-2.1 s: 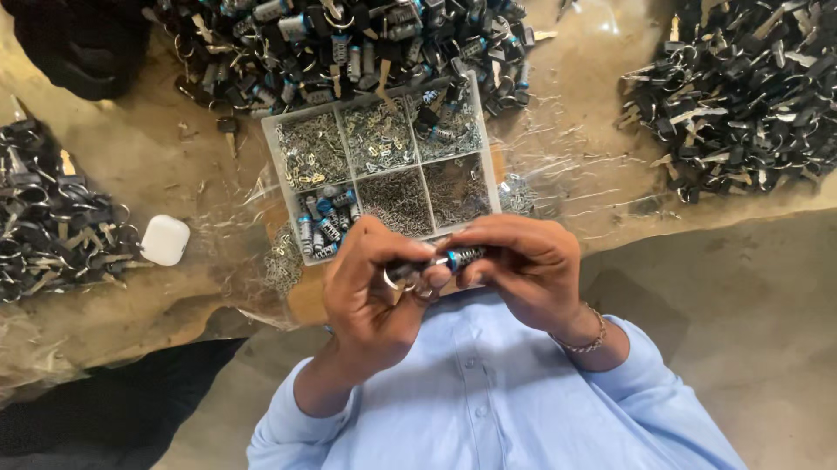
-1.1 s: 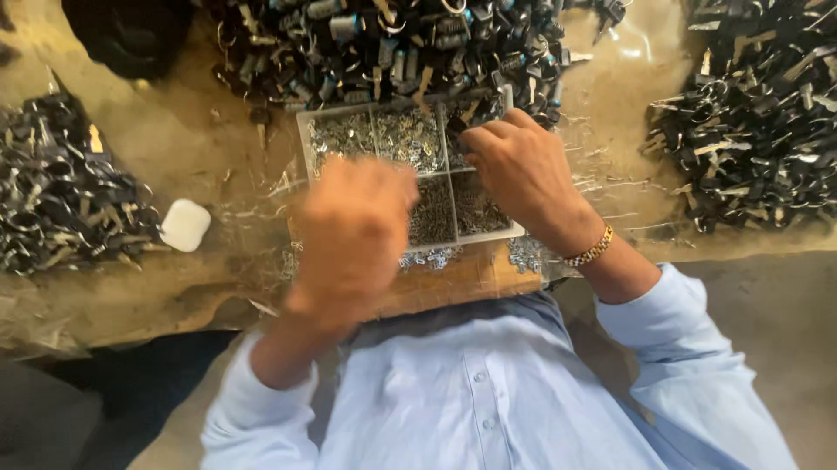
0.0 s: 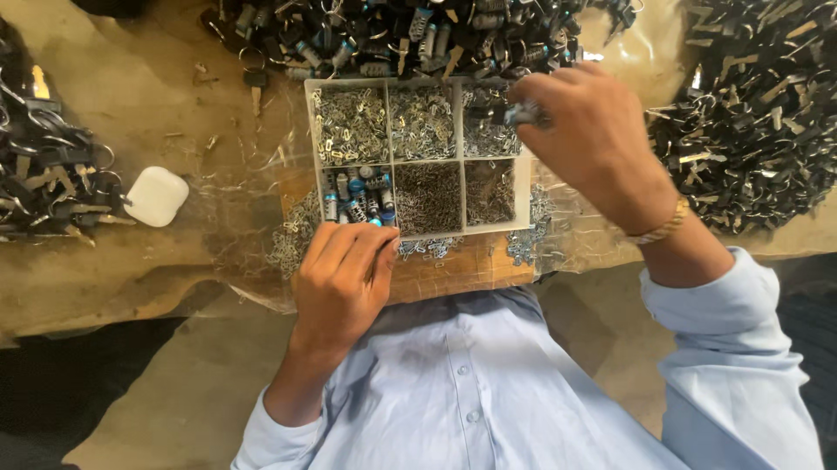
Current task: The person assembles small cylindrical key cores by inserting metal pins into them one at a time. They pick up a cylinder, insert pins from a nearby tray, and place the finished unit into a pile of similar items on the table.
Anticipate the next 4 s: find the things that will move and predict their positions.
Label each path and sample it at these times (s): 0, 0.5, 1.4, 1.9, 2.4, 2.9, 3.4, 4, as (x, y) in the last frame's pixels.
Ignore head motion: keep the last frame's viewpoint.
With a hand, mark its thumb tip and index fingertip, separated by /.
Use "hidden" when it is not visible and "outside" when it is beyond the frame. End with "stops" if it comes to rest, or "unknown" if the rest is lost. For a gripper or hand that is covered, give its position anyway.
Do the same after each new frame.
blue-capped lock cylinder: hidden hidden (373, 203) (393, 210) (486, 192) (482, 197) (473, 207) (472, 207)
left hand: (396, 240)/(394, 232) (413, 243)/(411, 234) (377, 228)/(378, 197) (381, 213)/(387, 194) (459, 204)/(457, 192) (460, 206)/(457, 201) (474, 205)/(467, 199) (469, 213)/(468, 201)
right hand: (524, 124)/(522, 97) (588, 44)/(589, 6) (542, 335)/(548, 349) (494, 223)/(477, 208) (498, 190)/(484, 172) (480, 214)/(486, 176) (473, 219)/(481, 194) (471, 219)/(477, 198)

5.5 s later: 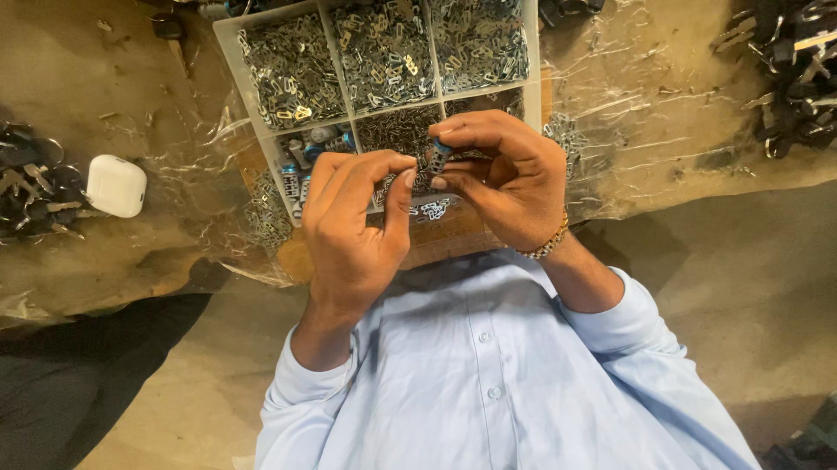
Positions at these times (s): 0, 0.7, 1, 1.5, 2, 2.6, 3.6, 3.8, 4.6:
left hand: (413, 167)/(406, 156) (426, 174)/(415, 166) (412, 169)/(403, 154) (415, 167)/(406, 164) (427, 173)/(419, 167) (420, 169)/(412, 157) (428, 170)/(417, 163) (435, 170)/(423, 166) (419, 165)/(409, 159)
right hand: (440, 175)/(446, 136) (438, 183)/(453, 157) (450, 166)/(450, 126) (440, 173)/(447, 139) (441, 178)/(442, 150) (448, 170)/(447, 133) (443, 173)/(450, 140) (440, 177)/(452, 151) (451, 166)/(453, 129)

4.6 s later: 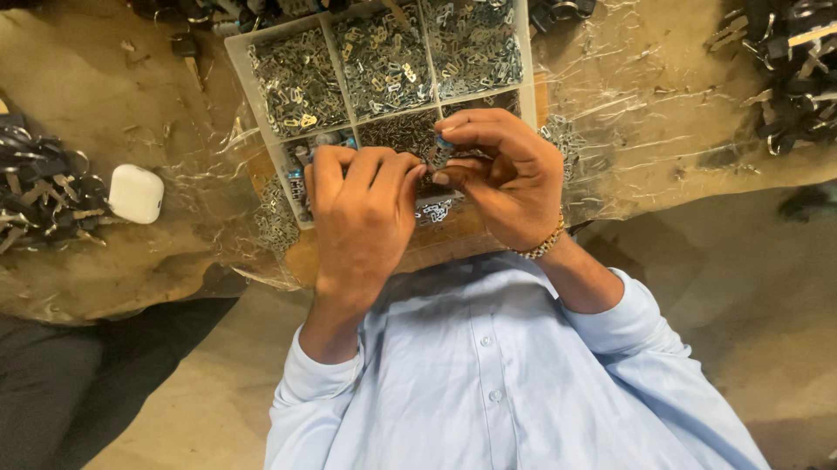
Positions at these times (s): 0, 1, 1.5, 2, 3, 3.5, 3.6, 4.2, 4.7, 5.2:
blue-capped lock cylinder: (442, 151) (485, 185) (586, 276) (562, 263) (603, 227) (437, 306) (434, 311) (420, 310) (443, 294) (459, 303)
black-headed keys on a ring: hidden hidden hidden (590, 199) (565, 210) stops
left hand: (417, 168)/(407, 162) (426, 184)/(426, 174) (771, 64)/(778, 55) (683, 192)/(679, 191) (416, 271)/(419, 261) (338, 248)/(287, 221) (345, 251)/(298, 228) (357, 261)/(316, 234) (353, 288)/(345, 286) (443, 312)/(451, 298)
right hand: (449, 169)/(449, 133) (493, 210)/(495, 164) (574, 287)/(596, 259) (556, 272)/(566, 245) (590, 243)/(619, 211) (440, 323)/(437, 298) (438, 327)/(435, 303) (425, 324)/(422, 302) (446, 312)/(445, 277) (461, 318)/(460, 287)

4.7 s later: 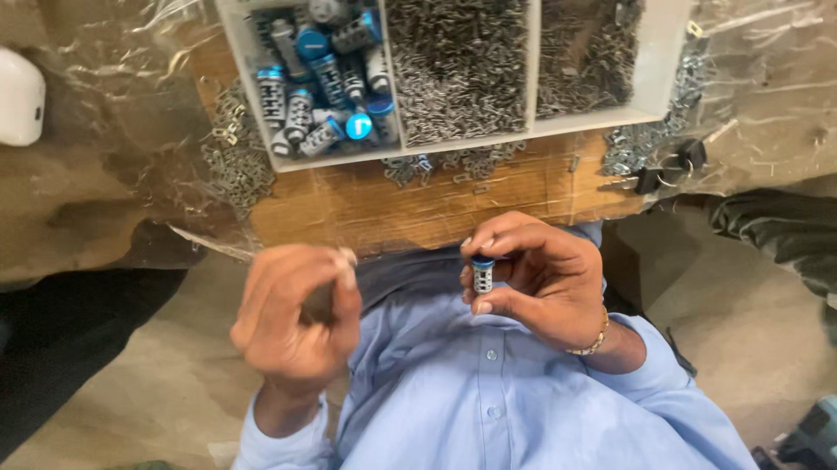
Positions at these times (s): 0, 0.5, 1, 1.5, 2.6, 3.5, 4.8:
blue-capped lock cylinder: (483, 275) (501, 288) (524, 280) (495, 278) (466, 291) (470, 282) (442, 318)
left hand: (358, 259)/(347, 256) (480, 300)/(503, 282) (455, 243)/(466, 227) (474, 291)/(490, 277) (326, 242)/(283, 207) (327, 252)/(306, 226) (423, 345)/(441, 327)
right hand: (483, 300)/(489, 252) (500, 309)/(505, 267) (523, 302)/(531, 260) (492, 305)/(500, 264) (467, 314)/(463, 275) (472, 306)/(471, 269) (452, 342)/(431, 304)

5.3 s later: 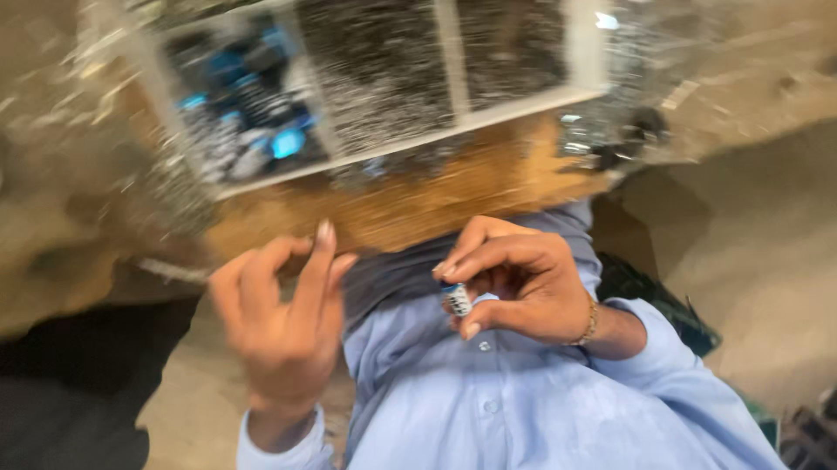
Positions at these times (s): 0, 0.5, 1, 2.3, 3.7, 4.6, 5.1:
blue-capped lock cylinder: (456, 299) (495, 266) (503, 300) (470, 277) (535, 300) (526, 265) (576, 247)
left hand: (345, 248)/(326, 221) (474, 292)/(487, 276) (505, 328)/(514, 290) (454, 300)/(460, 286) (531, 317)/(534, 287) (519, 312)/(553, 299) (582, 283)/(586, 251)
right hand: (465, 323)/(452, 277) (496, 290)/(499, 248) (506, 332)/(507, 297) (472, 298)/(473, 257) (543, 338)/(529, 284) (524, 295)/(511, 234) (555, 281)/(550, 220)

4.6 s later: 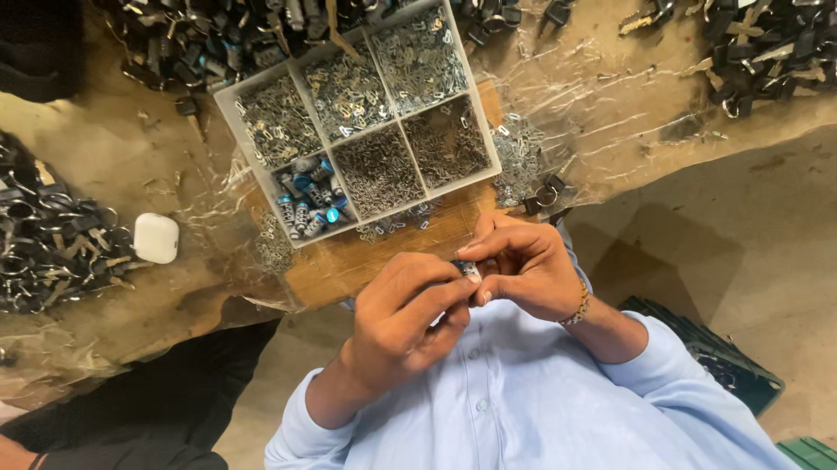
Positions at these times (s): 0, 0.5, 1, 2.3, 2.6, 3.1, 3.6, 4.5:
blue-capped lock cylinder: (469, 272) (512, 264) (571, 223) hidden hidden hidden hidden hidden
black-headed keys on a ring: (543, 196) (543, 196) (520, 224) hidden hidden hidden hidden hidden
blue-capped lock cylinder: hidden hidden hidden hidden hidden (361, 220) (420, 157) (409, 177)
left hand: (464, 297)/(468, 281) (512, 284)/(509, 262) (508, 239)/(499, 209) (295, 191)/(279, 168) (317, 219)/(293, 196) (331, 213)/(317, 191) (382, 173)/(374, 162) (392, 174)/(383, 168)
right hand: (480, 295)/(466, 257) (509, 290)/(500, 250) (582, 225)/(577, 207) (494, 253)/(488, 226) (429, 234)/(420, 215) (394, 232)/(375, 184) (422, 158)/(420, 135) (417, 191)/(413, 163)

